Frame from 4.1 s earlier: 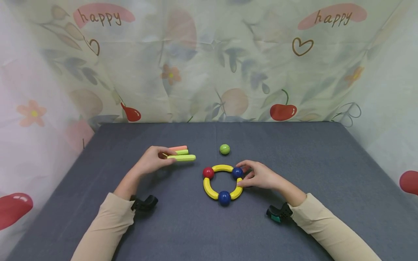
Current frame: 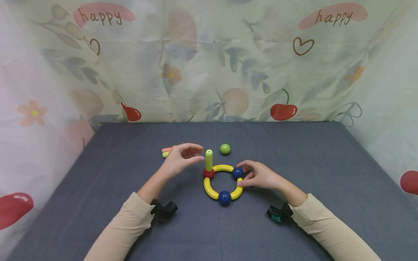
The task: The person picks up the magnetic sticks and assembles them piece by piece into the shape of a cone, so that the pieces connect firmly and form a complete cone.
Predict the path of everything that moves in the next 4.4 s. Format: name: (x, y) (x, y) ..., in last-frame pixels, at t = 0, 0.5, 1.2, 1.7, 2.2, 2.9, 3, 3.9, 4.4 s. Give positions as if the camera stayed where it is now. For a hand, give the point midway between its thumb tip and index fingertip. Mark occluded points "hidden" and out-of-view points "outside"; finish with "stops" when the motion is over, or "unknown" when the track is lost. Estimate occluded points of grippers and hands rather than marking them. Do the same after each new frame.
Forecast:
lime green magnetic stick: (209, 160) (209, 160) (209, 160) (209, 160) (210, 159) (215, 155) (216, 155) (220, 152) (220, 152)
lime green magnetic stick: (166, 154) (166, 154) (176, 154) (176, 155) (177, 156) (186, 158) (186, 159) (205, 168) (207, 175)
left hand: (203, 153) (184, 147) (177, 153) (176, 156) (179, 156) (187, 157) (189, 158) (204, 169) (207, 175)
right hand: (236, 174) (236, 175) (237, 176) (236, 175) (236, 177) (236, 181) stops

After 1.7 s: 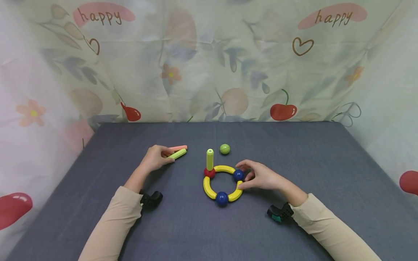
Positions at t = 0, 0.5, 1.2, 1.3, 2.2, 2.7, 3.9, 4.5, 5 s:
lime green magnetic stick: (210, 159) (210, 159) (215, 155) (216, 155) (220, 152) (220, 152) (220, 152) (220, 152) (226, 154)
lime green magnetic stick: (176, 154) (178, 156) (186, 158) (186, 158) (204, 168) (207, 175) stops
left hand: (175, 156) (178, 156) (187, 157) (188, 158) (204, 169) (207, 175) stops
right hand: (236, 175) (236, 177) (236, 181) (236, 181) (238, 182) (237, 183) (234, 176) stops

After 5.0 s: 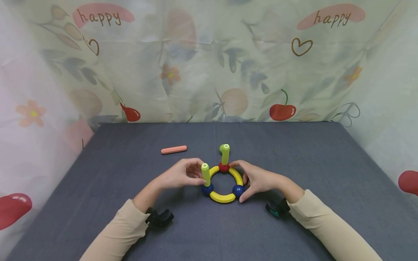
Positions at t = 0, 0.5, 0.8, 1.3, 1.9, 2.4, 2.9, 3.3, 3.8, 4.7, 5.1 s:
lime green magnetic stick: (225, 154) (231, 154) (233, 156) (234, 159) (237, 161) (238, 162) (239, 161) stops
lime green magnetic stick: (206, 175) (207, 170) (207, 170) (206, 169) (207, 169) (208, 167) (209, 161) stops
salmon pink magnetic stick: (174, 149) (174, 149) (174, 149) (174, 149) (175, 149) (176, 148) (180, 145) (186, 144) (195, 162) (222, 181) (225, 186)
left hand: (206, 175) (202, 168) (187, 153) (173, 146) (173, 150) (174, 150) (179, 148) (187, 149) (199, 167) (223, 184) (226, 189)
right hand: (232, 179) (233, 179) (234, 173) (231, 170) (233, 172) stops

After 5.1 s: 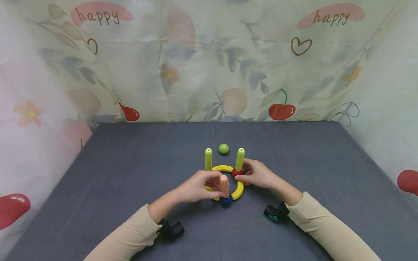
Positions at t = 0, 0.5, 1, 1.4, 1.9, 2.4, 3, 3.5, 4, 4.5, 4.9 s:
yellow magnetic ring with red and blue balls: (225, 184) (225, 184) (225, 184) (225, 184) (224, 184) (218, 183) (196, 175) (193, 173) (193, 173) (197, 173) (204, 175)
lime green magnetic stick: (240, 159) (240, 159) (240, 159) (240, 159) (239, 159) (233, 158) (209, 150) (205, 148) (205, 148) (209, 148) (216, 150)
lime green magnetic stick: (208, 159) (208, 159) (208, 159) (208, 159) (208, 161) (201, 160) (177, 153) (174, 151) (174, 151) (178, 151) (185, 153)
salmon pink magnetic stick: (225, 186) (226, 187) (226, 187) (226, 187) (226, 187) (220, 186) (195, 175) (191, 173) (191, 173) (196, 174) (204, 175)
green magnetic ball: (224, 149) (224, 149) (224, 149) (224, 149) (224, 149) (224, 149) (224, 149) (224, 149) (224, 149) (227, 147) (233, 143)
left hand: (225, 188) (227, 189) (220, 185) (205, 176) (209, 172) (203, 172) (183, 164) (179, 162) (179, 162) (182, 162) (189, 164)
right hand: (235, 172) (235, 172) (235, 172) (235, 171) (234, 172) (234, 169) (233, 155) (225, 147) (222, 148) (226, 146) (231, 141)

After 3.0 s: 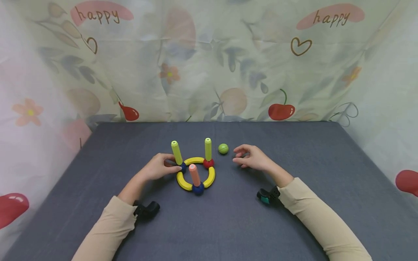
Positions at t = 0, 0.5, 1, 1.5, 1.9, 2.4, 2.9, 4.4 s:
yellow magnetic ring with red and blue balls: (196, 175) (193, 173) (193, 172) (197, 173) (203, 175) (213, 178) (217, 180) (218, 180)
lime green magnetic stick: (208, 149) (205, 148) (205, 148) (208, 148) (216, 150) (227, 153) (232, 155) (228, 160)
lime green magnetic stick: (177, 152) (173, 151) (174, 151) (178, 151) (185, 153) (196, 155) (200, 156) (210, 159)
salmon pink magnetic stick: (195, 175) (191, 173) (191, 172) (195, 174) (204, 175) (215, 180) (219, 181) (220, 182)
green magnetic ball: (223, 149) (223, 149) (224, 149) (227, 147) (233, 143) (235, 135) (234, 139) (222, 148)
left hand: (182, 164) (179, 162) (179, 162) (182, 162) (189, 163) (199, 167) (203, 168) (210, 163)
right hand: (233, 155) (224, 147) (222, 147) (225, 145) (231, 141) (234, 135) (233, 139) (221, 147)

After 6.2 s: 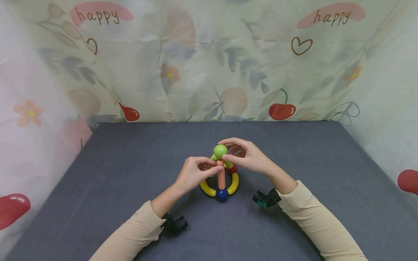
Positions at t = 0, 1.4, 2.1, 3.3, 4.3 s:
yellow magnetic ring with red and blue balls: (219, 181) (219, 181) (219, 180) (222, 173) (221, 170)
salmon pink magnetic stick: (221, 175) (221, 175) (224, 175) (230, 163) (229, 160)
left hand: (220, 166) (207, 165) (207, 167) stops

